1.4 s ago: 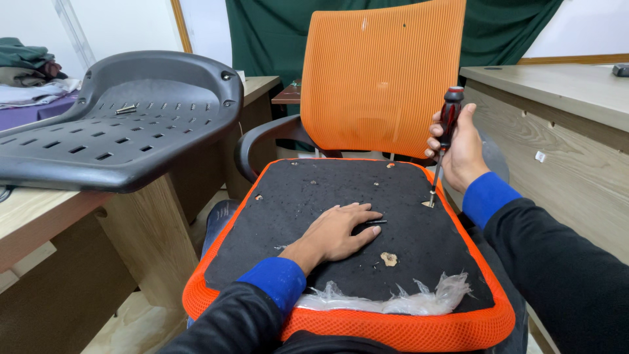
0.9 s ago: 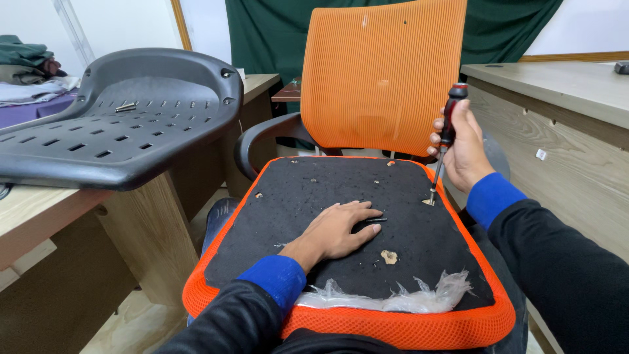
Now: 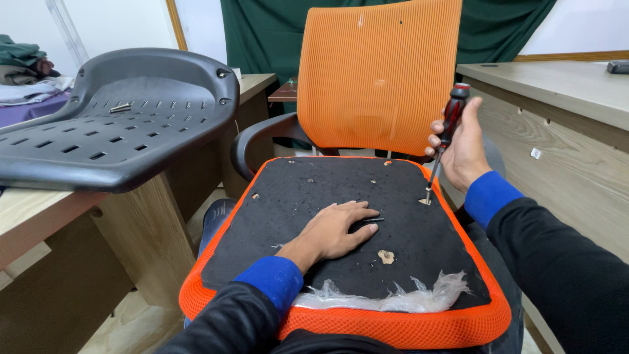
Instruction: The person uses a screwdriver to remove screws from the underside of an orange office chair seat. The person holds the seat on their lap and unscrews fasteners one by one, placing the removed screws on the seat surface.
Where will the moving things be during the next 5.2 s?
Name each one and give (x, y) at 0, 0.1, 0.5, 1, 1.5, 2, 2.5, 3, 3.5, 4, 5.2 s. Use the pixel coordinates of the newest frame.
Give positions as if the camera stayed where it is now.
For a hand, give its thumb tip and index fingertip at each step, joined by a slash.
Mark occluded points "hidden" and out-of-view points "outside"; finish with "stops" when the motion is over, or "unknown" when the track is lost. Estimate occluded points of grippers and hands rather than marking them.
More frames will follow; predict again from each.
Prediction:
red and black screwdriver: (447, 132) (447, 132) (448, 131) (448, 130) (449, 130) (450, 130) (454, 131) (445, 152) (453, 180) (454, 177) (415, 190)
silver screw: (429, 195) (429, 195) (429, 195) (429, 194) (430, 194) (428, 194) (427, 194) (426, 195) (426, 198) (425, 191) (387, 199)
left hand: (373, 230)/(375, 212) (373, 229)/(375, 211) (374, 228)/(374, 211) (373, 227)/(376, 211) (374, 228)/(375, 210) (374, 228)/(375, 211) (374, 227)/(374, 210) (374, 229)/(375, 211) (374, 229)/(375, 213) (373, 230)/(370, 211) (291, 216)/(285, 198)
right hand: (477, 100)/(445, 114) (473, 101)/(444, 113) (473, 98)/(443, 116) (480, 97)/(442, 116) (479, 98)/(448, 109) (483, 97)/(443, 114) (498, 94)/(453, 110) (411, 161)/(426, 162) (422, 198)/(431, 184) (424, 186)/(430, 171) (390, 186)/(400, 168)

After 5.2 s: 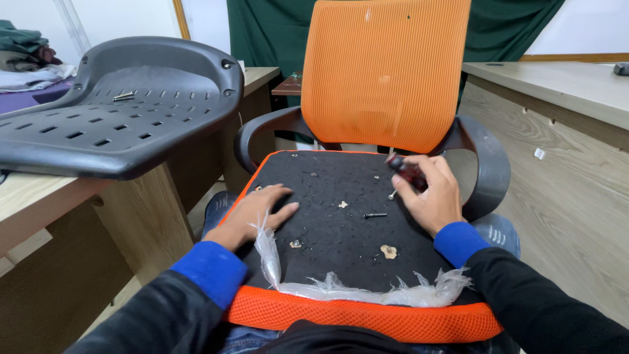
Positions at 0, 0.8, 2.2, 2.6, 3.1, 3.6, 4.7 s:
red and black screwdriver: (421, 185) (305, 164) (286, 178) (292, 180) (287, 179) (292, 174) (304, 174)
left hand: (294, 208)/(287, 191) (298, 247)/(297, 236) (298, 245)/(291, 240) (298, 245)/(292, 240) (298, 247)/(292, 241) (295, 243)/(291, 239) (297, 235)/(297, 235)
right hand: (395, 181)/(406, 163) (321, 118)/(292, 126) (287, 147)/(264, 155) (296, 144)/(274, 148) (292, 144)/(266, 145) (300, 141)/(279, 140) (322, 137)/(289, 149)

